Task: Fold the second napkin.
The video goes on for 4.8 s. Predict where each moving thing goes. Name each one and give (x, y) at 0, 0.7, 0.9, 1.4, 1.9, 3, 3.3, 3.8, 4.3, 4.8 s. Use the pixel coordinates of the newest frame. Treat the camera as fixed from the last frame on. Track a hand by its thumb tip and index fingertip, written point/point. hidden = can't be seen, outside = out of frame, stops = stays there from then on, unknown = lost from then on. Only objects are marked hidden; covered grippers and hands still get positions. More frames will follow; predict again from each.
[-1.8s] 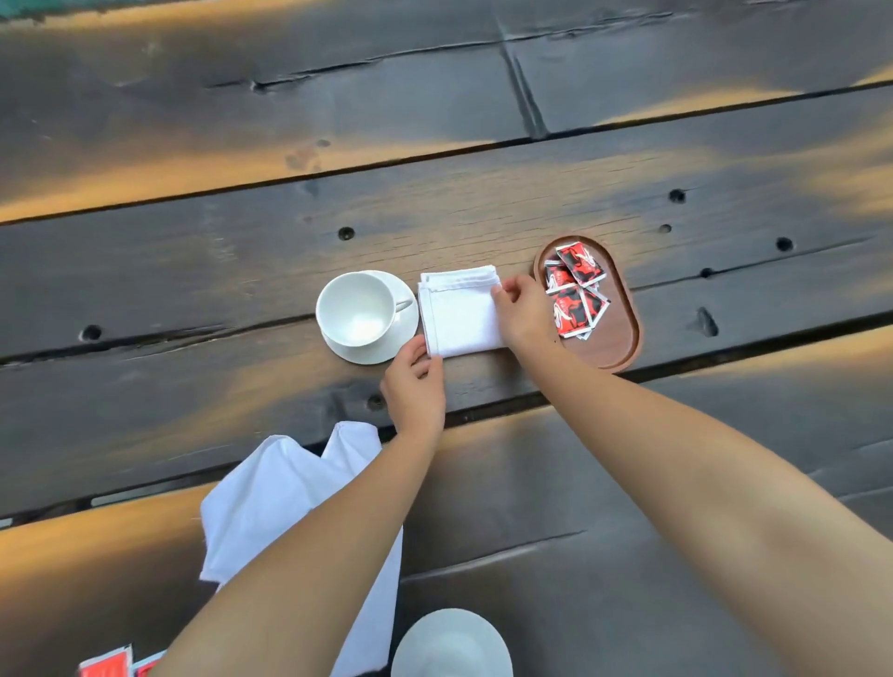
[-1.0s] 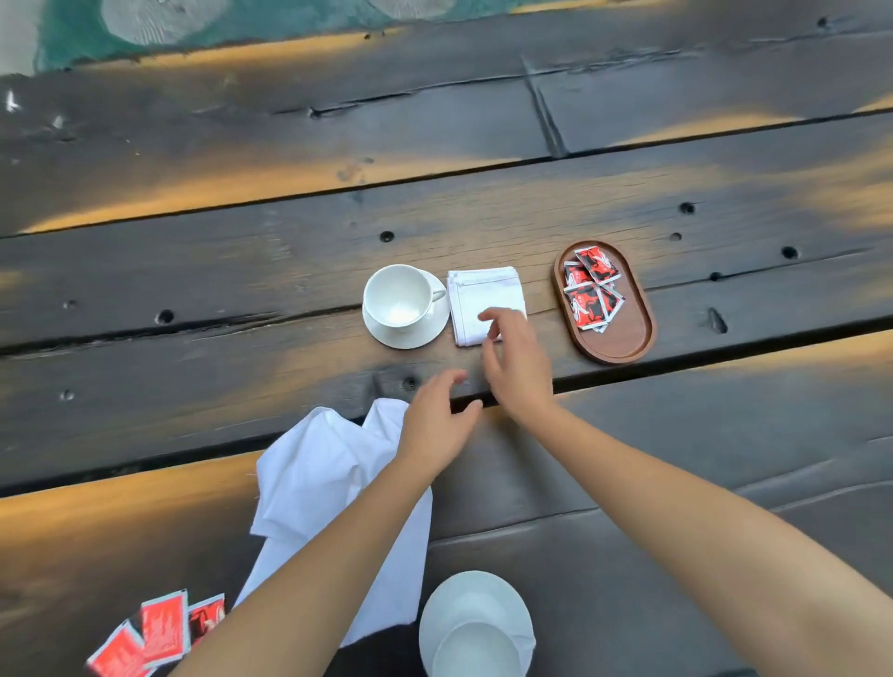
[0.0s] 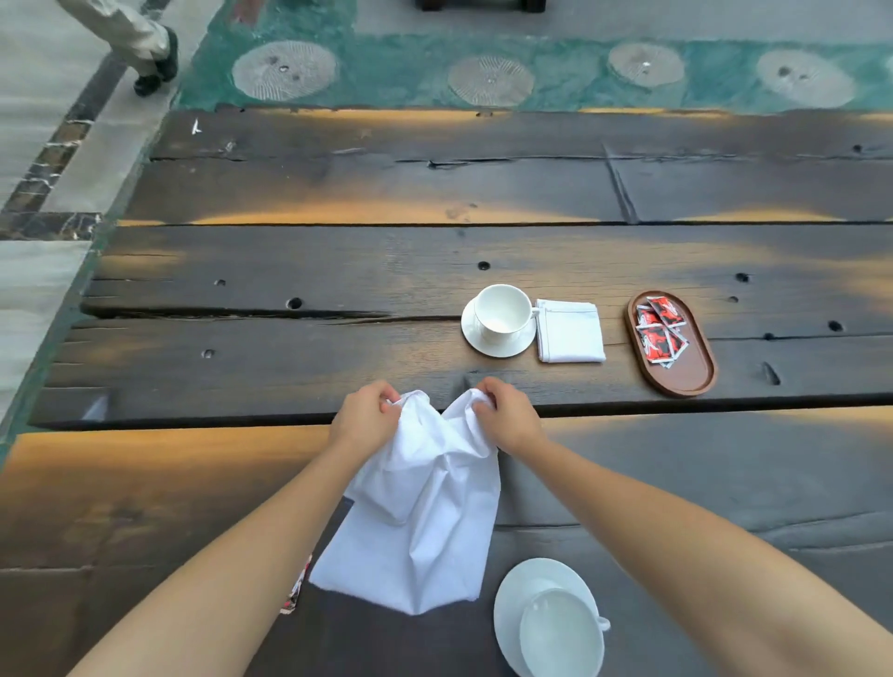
white cloth napkin: (419, 503) (402, 408) (412, 441) (388, 476) (377, 456) (289, 320) (327, 416) (346, 469) (346, 454) (352, 435)
left hand: (389, 405)/(397, 405) (243, 361)/(263, 368) (286, 413)/(284, 387) (326, 421)/(306, 435) (258, 459)/(252, 457) (4, 385)/(19, 389) (95, 544)/(116, 537) (132, 614)/(148, 609) (132, 485)/(145, 474) (164, 412)/(174, 401)
right hand: (480, 401)/(479, 407) (511, 324)/(497, 333) (445, 351)/(427, 364) (404, 433)/(407, 418) (432, 361)/(452, 369) (461, 258)/(466, 294) (486, 404)/(474, 412) (508, 500)/(484, 511) (492, 419)/(474, 420) (470, 350)/(461, 350)

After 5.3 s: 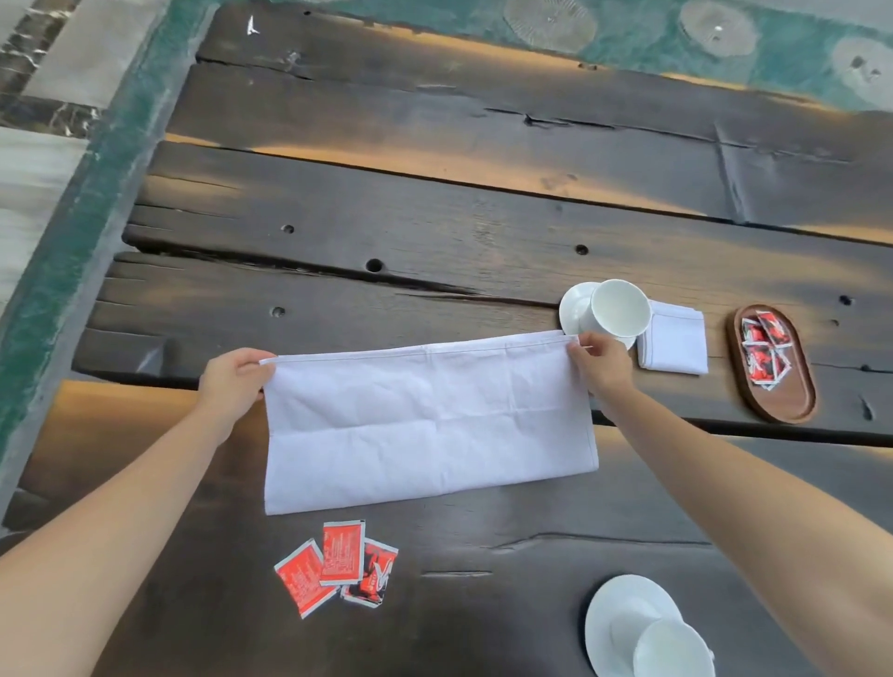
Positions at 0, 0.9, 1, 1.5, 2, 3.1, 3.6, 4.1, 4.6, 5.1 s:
white cloth napkin: (430, 422) (429, 416) (430, 416) (426, 413) (425, 416) (435, 346) (437, 360) (437, 364) (440, 381) (448, 392)
left hand: (270, 369)/(276, 361) (284, 375)/(265, 348) (334, 410)/(326, 369) (380, 477)/(397, 422) (315, 493)/(311, 421) (416, 464)/(405, 425) (389, 490)/(400, 444) (395, 512)/(407, 467) (365, 485)/(375, 480) (363, 476)/(362, 482)
right hand: (571, 341)/(569, 349) (548, 354)/(568, 337) (519, 387)/(525, 357) (487, 473)/(497, 478) (522, 475)/(536, 494) (435, 496)/(434, 450) (451, 506)/(462, 484) (465, 486)/(467, 488) (507, 496)/(489, 486) (514, 470)/(512, 465)

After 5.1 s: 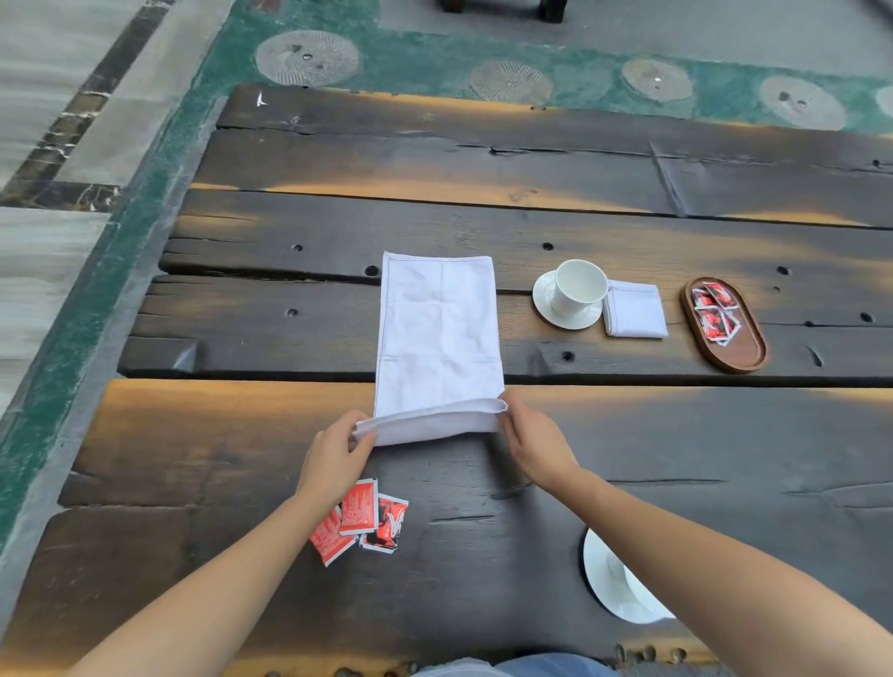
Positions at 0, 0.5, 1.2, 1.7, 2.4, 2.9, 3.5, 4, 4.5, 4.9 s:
white cloth napkin: (440, 352) (447, 424) (446, 405) (445, 403) (441, 405) (442, 405) (444, 389) (442, 389) (448, 399) (448, 419)
left hand: (373, 430)/(373, 435) (387, 413)/(398, 409) (389, 357)/(390, 354) (385, 354)/(384, 344) (417, 448)/(408, 386) (415, 470)/(416, 415) (397, 439)/(405, 416) (391, 425)/(397, 425) (382, 434)/(381, 429) (390, 424)/(384, 418)
right hand: (502, 413)/(500, 411) (510, 410)/(495, 422) (508, 350)/(510, 362) (509, 345)/(506, 346) (484, 442)/(483, 394) (497, 474)/(489, 443) (504, 414)/(507, 417) (511, 428)/(498, 413) (516, 421)/(521, 419) (519, 412)/(526, 416)

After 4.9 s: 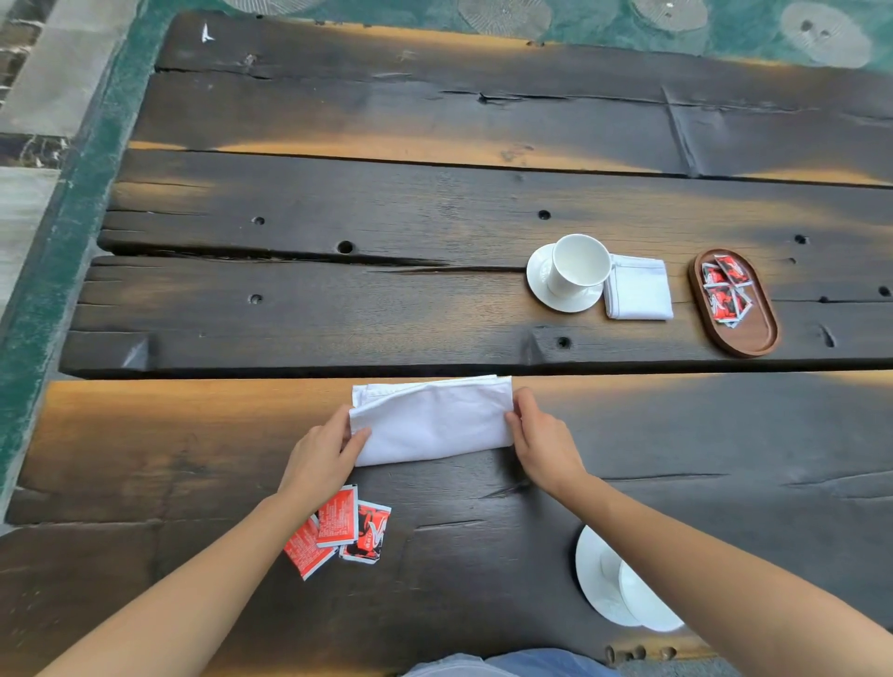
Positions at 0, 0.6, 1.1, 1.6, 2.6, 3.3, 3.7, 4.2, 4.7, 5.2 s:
white cloth napkin: (433, 420) (436, 431) (434, 432) (433, 432) (421, 454) (432, 449) (448, 315) (430, 450) (437, 449) (442, 450)
left hand: (368, 428)/(362, 419) (362, 421)/(353, 410) (421, 446)/(408, 394) (392, 457)/(377, 392) (368, 422)/(352, 412) (405, 393)/(412, 382) (423, 328)/(432, 319) (425, 465)/(424, 476) (416, 481)/(424, 473) (411, 435)/(395, 462)
right hand: (510, 412)/(517, 415) (514, 424)/(517, 414) (453, 441)/(437, 398) (509, 444)/(500, 400) (464, 486)/(448, 478) (441, 415)/(453, 385) (439, 335)/(445, 333) (460, 462)/(444, 457) (472, 479)/(466, 470) (471, 440)/(495, 468)

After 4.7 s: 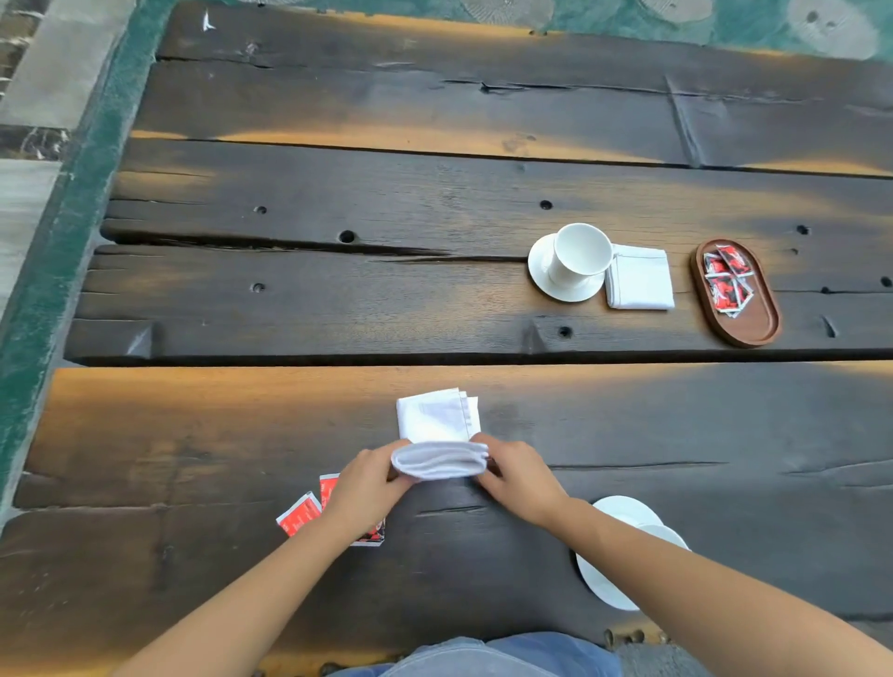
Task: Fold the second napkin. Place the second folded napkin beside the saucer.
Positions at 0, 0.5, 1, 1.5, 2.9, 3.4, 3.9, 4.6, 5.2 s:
white cloth napkin: (438, 436) (443, 437) (446, 441) (449, 443) (449, 439) (462, 464) (483, 521) (520, 541) (530, 549)
left hand: (417, 467)/(426, 459) (413, 423)/(397, 449) (413, 415)/(402, 432) (420, 453)/(423, 427) (426, 443)/(401, 395) (425, 482)/(419, 465) (451, 530)/(446, 517) (487, 554)/(483, 542) (488, 557)/(489, 557)
right hand: (473, 465)/(467, 456) (472, 427)/(495, 455) (482, 420)/(488, 435) (470, 449)/(468, 428) (487, 416)/(498, 380) (504, 455)/(494, 426) (522, 491)/(524, 491) (559, 509)/(564, 508) (560, 518)/(580, 513)

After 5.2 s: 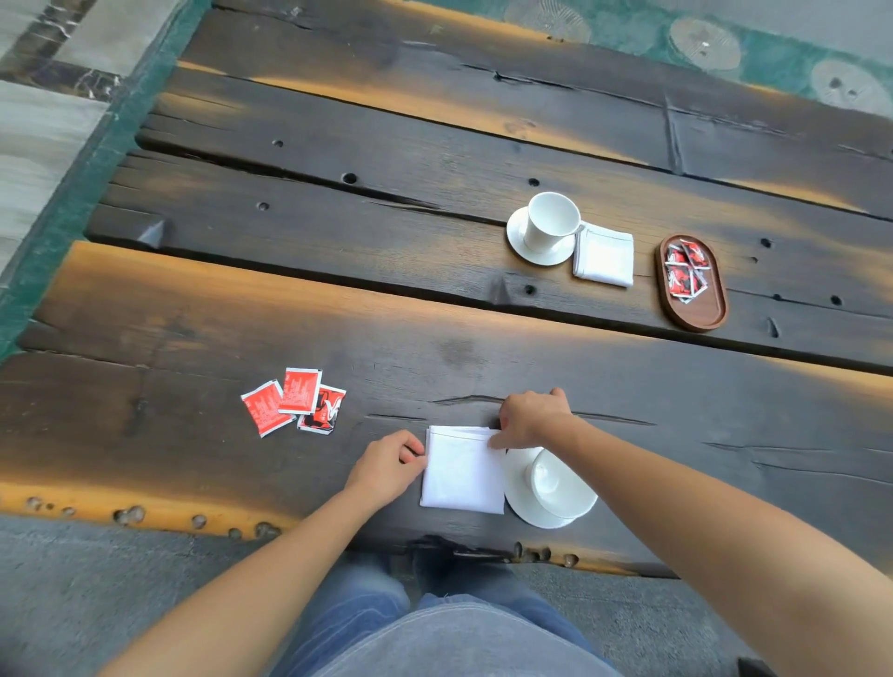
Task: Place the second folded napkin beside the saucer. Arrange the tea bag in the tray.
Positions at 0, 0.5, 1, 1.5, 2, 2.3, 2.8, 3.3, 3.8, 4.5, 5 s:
bunch of red tea bags: (285, 399) (285, 399) (294, 400) (310, 395) (302, 402) (268, 408) (251, 435) (215, 468) (204, 463) (280, 410) (443, 393)
red and black tea bag: (324, 409) (324, 409) (318, 405) (319, 406) (316, 404) (317, 396) (240, 423) (192, 464) (185, 458) (270, 406) (454, 389)
red and black tea bag: hidden hidden hidden hidden hidden hidden (253, 396) (257, 418) (260, 415) (319, 425) (487, 392)
left hand: (422, 458)/(423, 456) (291, 432)/(292, 432) (271, 417)/(266, 416) (304, 393)/(282, 382) (292, 400)/(272, 392) (256, 402)/(263, 394) (249, 434)/(258, 423) (202, 477)/(199, 458) (194, 469)/(193, 448) (274, 412)/(278, 401) (448, 400)/(449, 382)
right hand: (494, 438)/(513, 438) (391, 400)/(402, 392) (310, 417)/(330, 371) (319, 418)/(329, 377) (323, 413)/(331, 383) (336, 395)/(325, 400) (251, 422)/(251, 405) (247, 415)/(246, 395) (275, 422)/(250, 396) (330, 417)/(337, 419) (499, 385)/(489, 373)

